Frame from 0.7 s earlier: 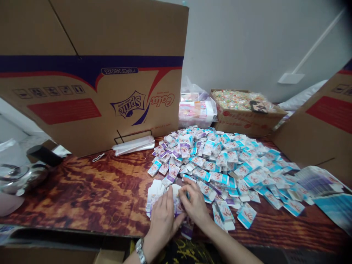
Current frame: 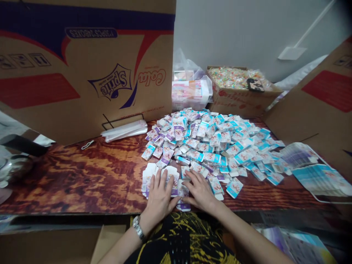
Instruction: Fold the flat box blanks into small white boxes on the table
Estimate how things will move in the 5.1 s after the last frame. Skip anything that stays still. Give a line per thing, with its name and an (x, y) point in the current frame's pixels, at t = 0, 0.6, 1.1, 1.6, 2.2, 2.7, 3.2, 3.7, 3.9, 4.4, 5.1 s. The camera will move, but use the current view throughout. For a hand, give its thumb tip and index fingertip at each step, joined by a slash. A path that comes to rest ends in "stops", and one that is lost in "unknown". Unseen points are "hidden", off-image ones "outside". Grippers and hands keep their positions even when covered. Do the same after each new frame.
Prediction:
purple and white small box: (184, 197) (189, 190) (176, 177) (175, 181) (175, 177) (181, 160) hidden hidden hidden hidden hidden
purple and white small box: hidden hidden (183, 200) (183, 200) (183, 200) (183, 200) (183, 196) (188, 177) (182, 175) (178, 177) (178, 181)
left hand: (178, 194)/(174, 178) (179, 192)/(176, 175) (175, 183)/(171, 166) (174, 186)/(174, 174) (174, 186)/(170, 167) (176, 183)/(167, 161) (172, 189)/(174, 179) (190, 193)/(183, 169) (181, 182)/(178, 165) (174, 180)/(178, 165) (177, 184)/(177, 173)
right hand: (184, 197)/(183, 184) (193, 183)/(195, 186) (180, 178)/(178, 175) (182, 184)/(176, 183) (179, 175)/(175, 174) (191, 156)/(189, 147) (184, 198)/(185, 188) (194, 175)/(197, 179) (187, 176)/(188, 178) (181, 180)/(182, 184) (185, 180)/(179, 173)

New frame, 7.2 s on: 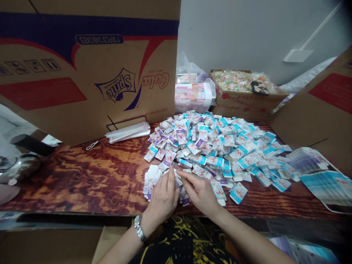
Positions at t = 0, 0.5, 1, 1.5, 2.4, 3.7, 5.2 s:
purple and white small box: (177, 180) (177, 179) (176, 177) (201, 127) hidden hidden hidden
purple and white small box: hidden hidden hidden (184, 190) (187, 200) (184, 183) (182, 184)
left hand: (177, 186)/(172, 167) (176, 185)/(172, 166) (175, 183)/(171, 164) (167, 184)/(164, 169) (173, 193)/(174, 184) (178, 193)/(177, 173) (177, 191)/(178, 176)
right hand: (183, 179)/(175, 172) (186, 181)/(182, 165) (182, 184)/(180, 164) (202, 142)/(202, 137) (187, 201)/(184, 185) (185, 185)/(182, 182) (182, 179)/(180, 177)

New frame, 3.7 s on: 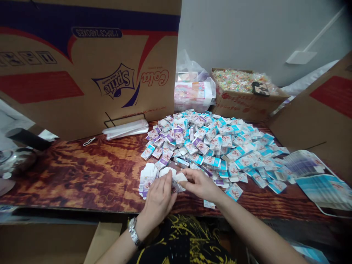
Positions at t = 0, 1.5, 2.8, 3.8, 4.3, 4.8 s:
left hand: (173, 191)/(173, 171) (172, 189)/(173, 175) (168, 190)/(167, 181) (168, 187)/(169, 175) (167, 186)/(164, 168) (167, 190)/(168, 181)
right hand: (180, 184)/(177, 180) (177, 178)/(175, 175) (173, 179)/(172, 178) (174, 177)/(170, 176) (172, 188)/(164, 175) (178, 167)/(178, 157)

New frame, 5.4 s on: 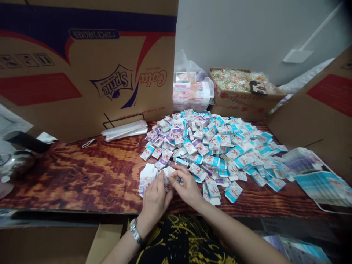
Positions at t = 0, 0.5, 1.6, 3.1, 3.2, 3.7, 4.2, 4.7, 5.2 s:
purple and white small box: hidden hidden (172, 184) (169, 174) (168, 176) (167, 176) (167, 180) (170, 179) (170, 176)
left hand: (169, 187)/(165, 172) (169, 188)/(169, 176) (174, 194)/(174, 183) (171, 183)/(164, 165) (170, 183)/(163, 166) (165, 181)/(165, 170) (168, 184)/(165, 173) (172, 184)/(165, 168) (171, 184)/(162, 162)
right hand: (172, 178)/(170, 178) (179, 176)/(173, 172) (183, 180)/(178, 173) (174, 174)/(173, 171) (175, 175)/(172, 167) (171, 182)/(165, 179) (173, 185)/(167, 182) (170, 176)/(168, 173) (171, 178)/(167, 166)

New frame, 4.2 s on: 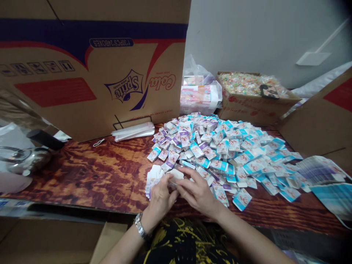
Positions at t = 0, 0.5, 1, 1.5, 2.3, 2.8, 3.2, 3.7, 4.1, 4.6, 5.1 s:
purple and white small box: (173, 183) (176, 182) (177, 178) (204, 127) stops
purple and white small box: hidden hidden hidden (173, 183) (171, 181) (172, 178) (172, 181) (174, 182) (177, 175) hidden hidden
purple and white small box: hidden hidden hidden hidden hidden hidden hidden hidden (187, 200) (187, 199) (182, 186)
left hand: (175, 187)/(173, 175) (179, 187)/(172, 170) (177, 187)/(170, 164) (173, 192)/(172, 178) (171, 192)/(170, 179) (172, 190)/(167, 173) (172, 189)/(169, 175) (174, 190)/(170, 172) (175, 187)/(168, 166) (176, 194)/(178, 186) (181, 197)/(178, 179)
right hand: (180, 188)/(175, 184) (177, 178)/(176, 175) (178, 181)/(174, 169) (178, 188)/(175, 180) (174, 185)/(172, 179) (172, 180)/(173, 181) (177, 188)/(174, 184) (178, 180)/(173, 178) (187, 167)/(183, 158) (190, 198)/(190, 197) (185, 186)/(179, 175)

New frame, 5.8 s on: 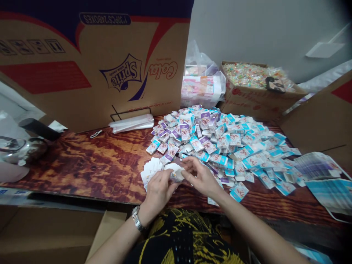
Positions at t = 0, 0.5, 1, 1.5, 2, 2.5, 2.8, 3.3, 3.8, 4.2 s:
purple and white small box: hidden hidden hidden hidden (175, 180) (176, 178) (175, 174) (174, 172) stops
left hand: (177, 182)/(175, 172) (178, 183)/(174, 168) (177, 184)/(176, 172) (171, 179)/(168, 161) (171, 184)/(172, 176) (177, 187)/(172, 172) (177, 182)/(171, 165) (173, 179)/(171, 166) (173, 179)/(174, 169) (173, 180)/(169, 163)
right hand: (184, 173)/(183, 165) (184, 176)/(178, 168) (182, 170)/(178, 170) (178, 180)/(169, 170) (187, 160)/(187, 151) (182, 170)/(181, 169) (180, 168)/(179, 170) (179, 180)/(172, 175) (177, 170)/(172, 169) (177, 171)/(172, 170)

